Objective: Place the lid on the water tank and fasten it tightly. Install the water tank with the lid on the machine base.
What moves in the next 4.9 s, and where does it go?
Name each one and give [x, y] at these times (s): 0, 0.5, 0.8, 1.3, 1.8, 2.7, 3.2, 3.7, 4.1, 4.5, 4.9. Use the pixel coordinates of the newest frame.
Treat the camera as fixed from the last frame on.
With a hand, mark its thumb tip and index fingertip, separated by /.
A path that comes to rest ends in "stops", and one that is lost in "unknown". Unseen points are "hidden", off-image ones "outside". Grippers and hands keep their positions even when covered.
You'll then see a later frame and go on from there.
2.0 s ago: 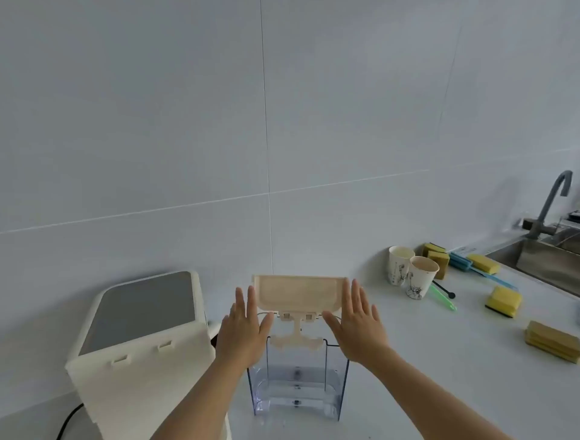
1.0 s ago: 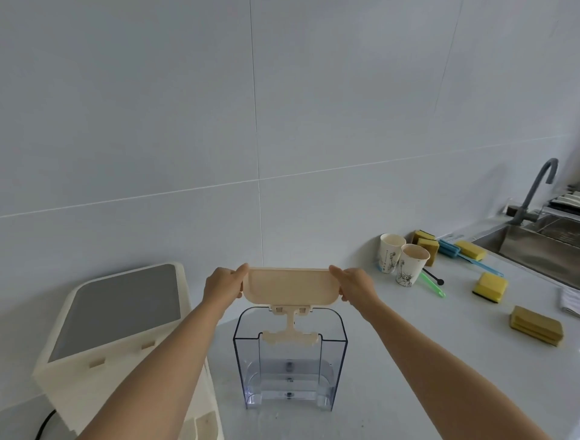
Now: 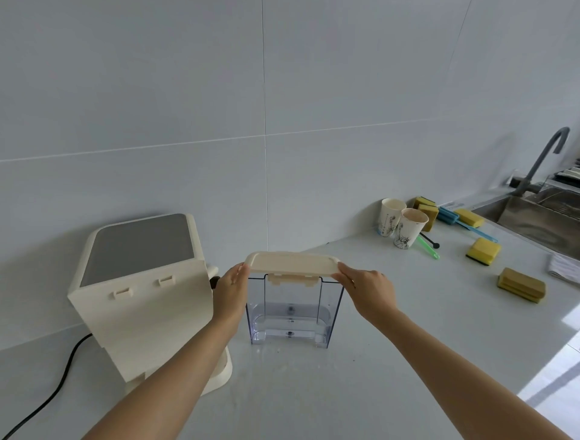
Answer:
cream water tank lid: [294, 263] [293, 267] [293, 267] [291, 268] [291, 282] [294, 276] [295, 279] [293, 271] [294, 267] stops
clear plastic water tank: [292, 308] [292, 308] [292, 308] [293, 311] [294, 331] [296, 337] [292, 336] [296, 316] [294, 311] stops
left hand: [244, 263]/[247, 273] [250, 273]/[242, 277] [269, 270]/[243, 286] [269, 267]/[243, 283] [268, 256]/[271, 261] [327, 301]/[280, 272] [319, 303]/[282, 271] [285, 298]/[269, 270] [272, 290]/[260, 265] [268, 280]/[259, 253] [278, 300]/[258, 263]
right hand: [334, 269]/[335, 261] [337, 262]/[339, 260] [319, 248]/[331, 243] [310, 261]/[316, 267] [295, 291]/[314, 302] [272, 250]/[271, 245] [270, 255]/[270, 250] [305, 253]/[311, 247] [309, 265]/[315, 248] [316, 280]/[320, 249] [317, 298]/[340, 249]

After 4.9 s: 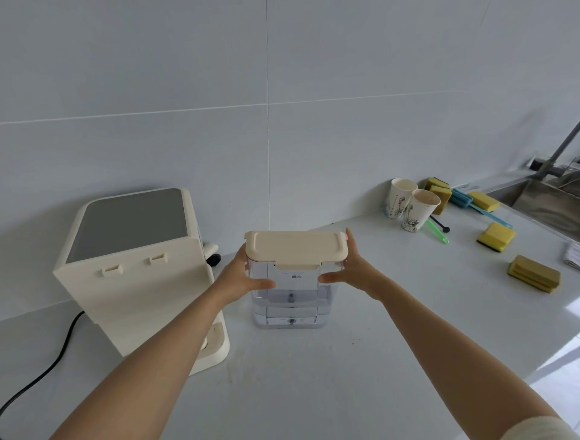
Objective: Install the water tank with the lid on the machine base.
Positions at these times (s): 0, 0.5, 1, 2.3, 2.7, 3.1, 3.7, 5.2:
cream water tank lid: [295, 248] [295, 249] [290, 249] [129, 232] [132, 238] [136, 251] [143, 266] [124, 273]
clear plastic water tank: [292, 291] [294, 290] [289, 293] [140, 301] [141, 305] [144, 313] [149, 324] [132, 336]
left hand: [276, 282]/[257, 243] [278, 288]/[254, 253] [275, 291]/[256, 255] [108, 309]/[88, 275] [108, 310]/[87, 280] [112, 322]/[98, 283] [121, 331]/[103, 292] [98, 264]/[5, 208]
right hand: [317, 281]/[344, 231] [311, 295]/[330, 254] [308, 296]/[322, 257] [175, 294]/[185, 253] [169, 300]/[189, 257] [170, 308]/[186, 265] [175, 319]/[191, 275] [149, 262]/[199, 191]

